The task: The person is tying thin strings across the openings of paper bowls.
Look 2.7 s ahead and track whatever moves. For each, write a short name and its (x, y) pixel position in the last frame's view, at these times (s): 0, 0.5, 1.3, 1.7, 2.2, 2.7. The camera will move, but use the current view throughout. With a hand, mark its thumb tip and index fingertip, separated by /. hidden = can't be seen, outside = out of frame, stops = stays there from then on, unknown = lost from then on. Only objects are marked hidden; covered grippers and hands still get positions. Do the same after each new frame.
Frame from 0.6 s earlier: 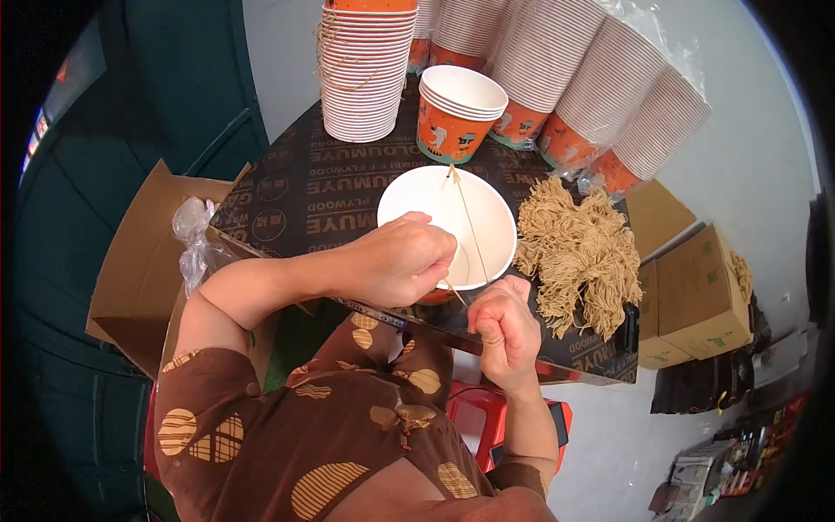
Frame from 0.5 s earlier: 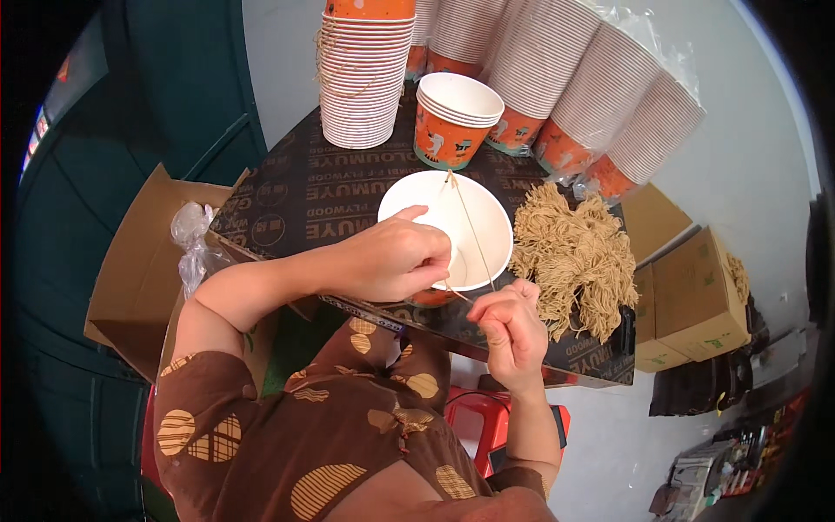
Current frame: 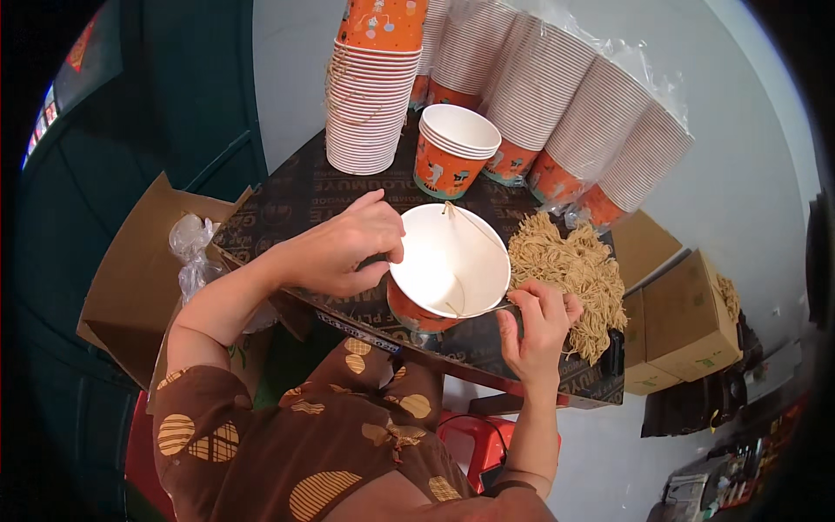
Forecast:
orange paper bowl with white interior: (447, 266) (448, 262) (449, 263) (449, 265) (443, 264) (315, 204)
thin tan string: (502, 254) (500, 251) (504, 254) (504, 253) (500, 254) (301, 266)
left hand: (381, 263)/(392, 263) (436, 312)/(441, 292) (446, 302)/(435, 301) (397, 192)/(402, 187) (390, 244)/(363, 258) (278, 151)/(268, 148)
right hand: (502, 312)/(514, 297) (472, 327)/(485, 312) (466, 327)/(468, 317) (503, 343)/(513, 323) (521, 348)/(517, 349) (514, 350)/(511, 350)

